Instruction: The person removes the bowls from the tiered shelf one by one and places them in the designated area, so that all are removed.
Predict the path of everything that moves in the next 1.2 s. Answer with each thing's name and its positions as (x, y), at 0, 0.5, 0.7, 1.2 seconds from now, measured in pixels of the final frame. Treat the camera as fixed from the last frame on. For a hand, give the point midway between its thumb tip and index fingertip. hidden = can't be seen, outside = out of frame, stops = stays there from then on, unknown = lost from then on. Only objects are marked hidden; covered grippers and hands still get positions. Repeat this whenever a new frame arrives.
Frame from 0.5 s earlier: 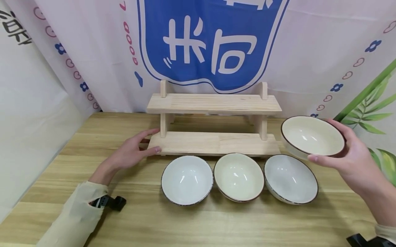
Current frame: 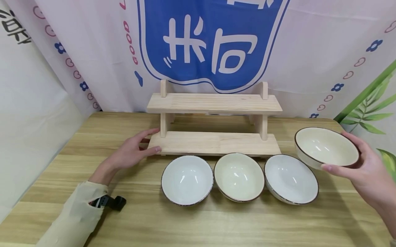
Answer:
cream bowl with brown rim: (326, 149) (336, 157) (338, 162) (337, 169)
right hand: (326, 150) (335, 158) (338, 163) (339, 170)

